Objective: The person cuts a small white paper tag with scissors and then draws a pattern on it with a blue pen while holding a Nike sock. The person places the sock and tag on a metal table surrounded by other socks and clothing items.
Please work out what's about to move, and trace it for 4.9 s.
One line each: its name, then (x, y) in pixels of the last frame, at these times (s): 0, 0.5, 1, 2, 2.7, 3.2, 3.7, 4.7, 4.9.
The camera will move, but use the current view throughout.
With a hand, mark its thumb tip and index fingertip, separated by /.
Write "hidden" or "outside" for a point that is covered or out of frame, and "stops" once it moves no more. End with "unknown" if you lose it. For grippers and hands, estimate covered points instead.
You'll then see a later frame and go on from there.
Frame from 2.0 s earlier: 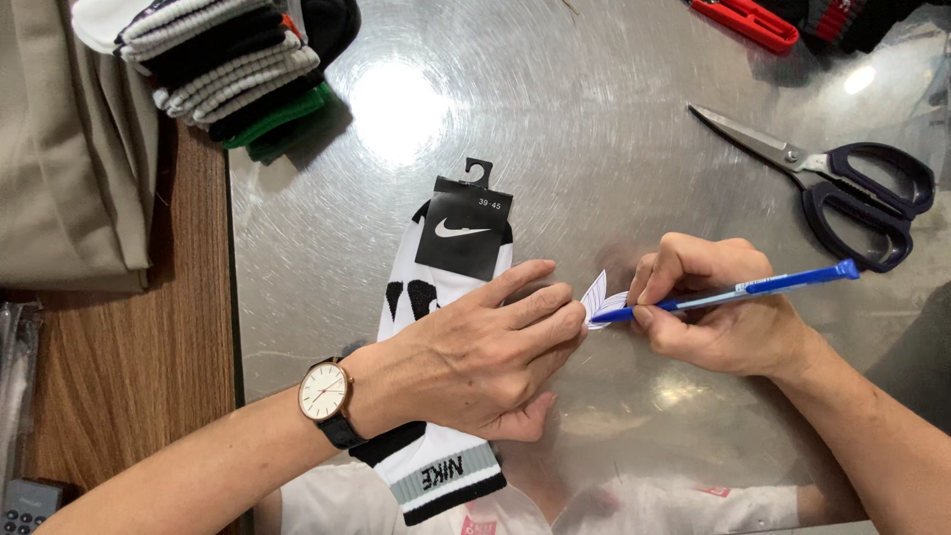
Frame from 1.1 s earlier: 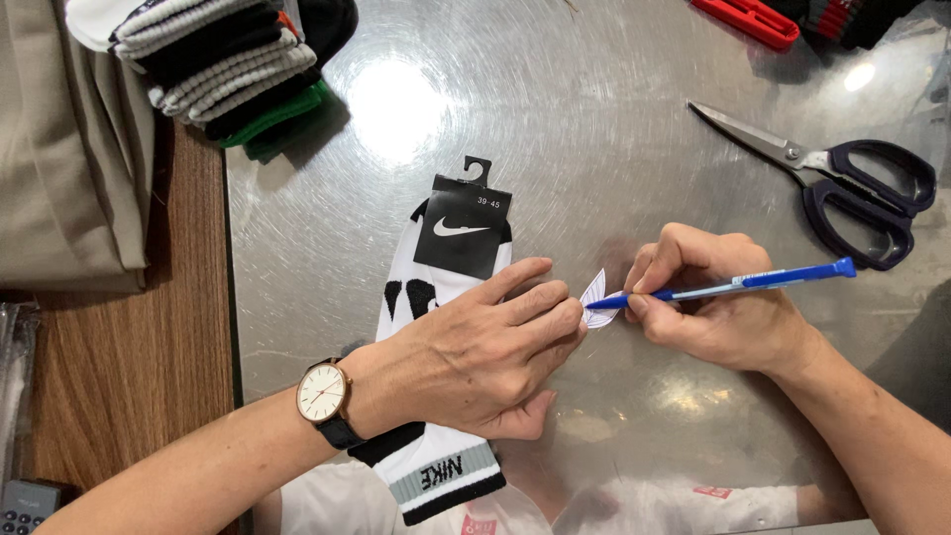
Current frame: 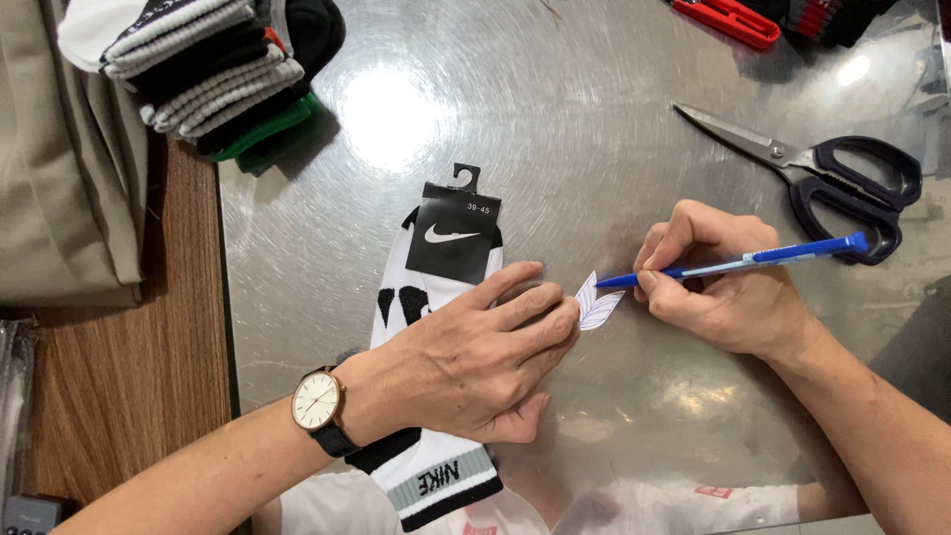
blue ballpoint pen: (731, 265) (738, 268) (729, 274) (712, 281) (702, 282) (711, 285) (713, 286) (684, 253) (683, 246)
small white leaf-shaped paper tag: (594, 306) (593, 306) (579, 302) (577, 300) (574, 300) (573, 299) (574, 300) (556, 304) (556, 299)
left hand: (539, 397)/(566, 332) (540, 398)/(566, 332) (546, 396)/(569, 336) (545, 395)/(560, 342) (541, 393)/(561, 342) (541, 394)/(554, 343) (540, 395)/(547, 349) (541, 403)/(517, 365) (538, 401)/(508, 365)
right hand: (648, 281)/(665, 276) (657, 286)/(675, 282) (646, 285)/(655, 275) (631, 289)/(640, 279) (625, 291)/(633, 281) (632, 303)/(647, 293) (632, 300)/(644, 291) (660, 253)/(654, 260) (659, 249)/(655, 254)

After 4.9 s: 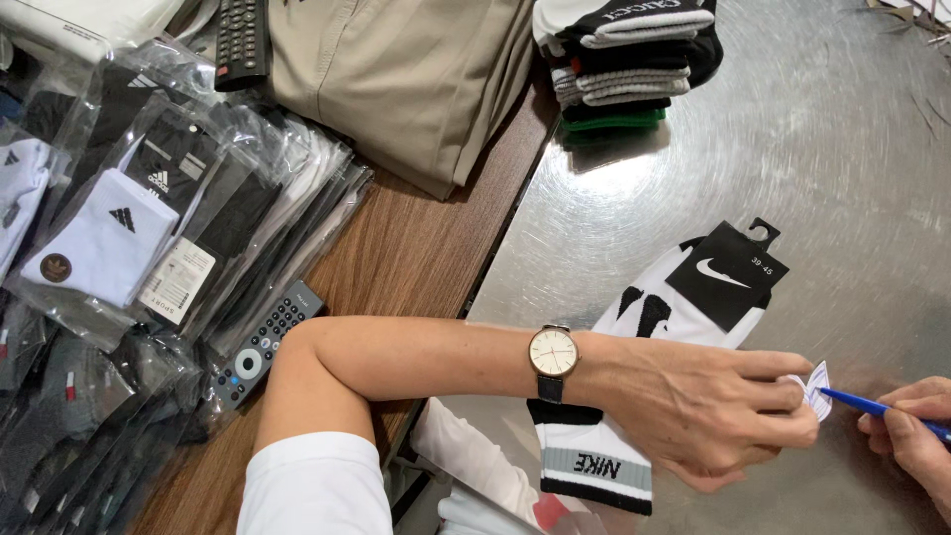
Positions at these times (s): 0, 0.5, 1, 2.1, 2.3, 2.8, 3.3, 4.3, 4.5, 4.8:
blue ballpoint pen: (926, 427) (927, 432) outside outside outside outside outside outside outside outside
small white leaf-shaped paper tag: (814, 392) (815, 391) (818, 395) (832, 398) stops
left hand: (741, 471)/(718, 422) (739, 472)/(740, 411) (729, 457)/(738, 413) (760, 497)/(777, 422) stops
right hand: (890, 413)/(879, 416) (883, 413)/(876, 422) (902, 423)/(905, 426) (895, 432)/(918, 435) (893, 434)/(916, 437) (901, 427)/(921, 431) (906, 446)/(932, 452) (899, 443)/(926, 446) (904, 438)/(929, 440) (912, 434)/(931, 437)

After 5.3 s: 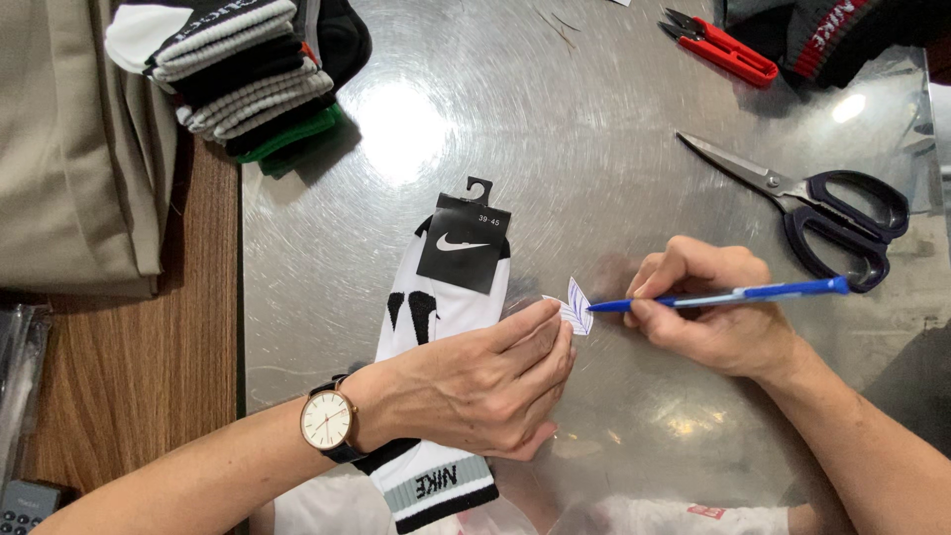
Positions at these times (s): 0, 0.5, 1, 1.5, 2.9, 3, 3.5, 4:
small white leaf-shaped paper tag: (575, 309) (569, 298) (569, 299) (569, 300) (585, 307) (587, 315) (591, 323) (589, 324)
right hand: (639, 310)/(652, 307) (637, 319)/(652, 313) (637, 314)/(649, 308) (636, 310)/(647, 303) (655, 297)/(667, 291) (651, 306)/(667, 304) (638, 315)/(655, 309) (640, 315)/(657, 309)

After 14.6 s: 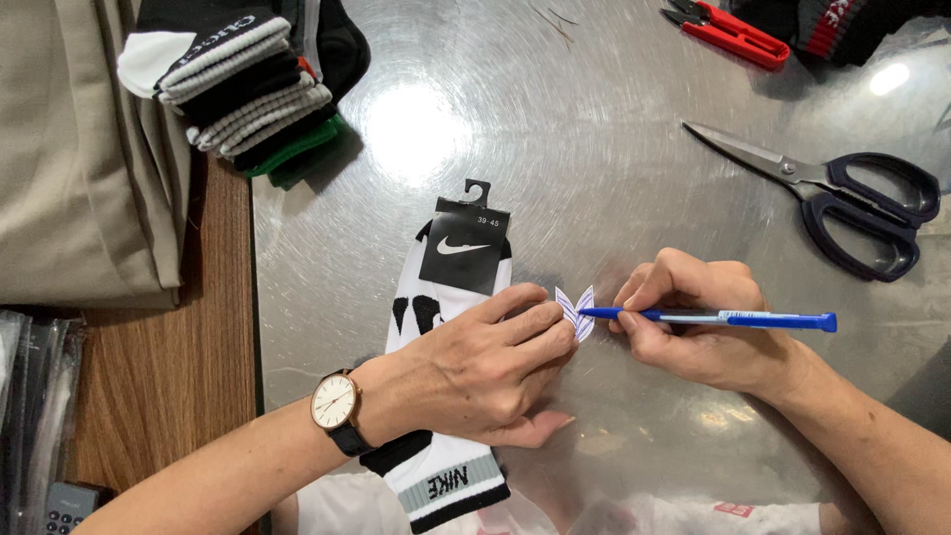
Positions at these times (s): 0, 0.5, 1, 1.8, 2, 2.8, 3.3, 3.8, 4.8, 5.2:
blue ballpoint pen: (707, 318) (712, 313) (721, 311) (726, 297) (723, 282) (726, 289) (742, 274) (719, 292) (727, 296) (720, 290)
small white leaf-shaped paper tag: (576, 315) (577, 316) (578, 315) (590, 311) (587, 309) (598, 315) (590, 324) (589, 314) stops
left hand: (565, 420)/(551, 355) (564, 420)/(551, 354) (563, 420)/(549, 355) (573, 421)/(564, 365) (572, 422)/(569, 354) (570, 433)/(564, 374) (560, 397)/(571, 358) (575, 381)/(571, 348) (588, 419)/(576, 350) (592, 420)/(580, 347)
right hand: (627, 318)/(643, 309) (631, 311)/(648, 305) (638, 302)/(653, 297) (650, 292)/(665, 284) (650, 288)/(651, 272) (647, 295)/(647, 284) (661, 279)/(659, 273) (645, 304)/(647, 287) (655, 303)/(651, 288) (650, 295)/(650, 282)

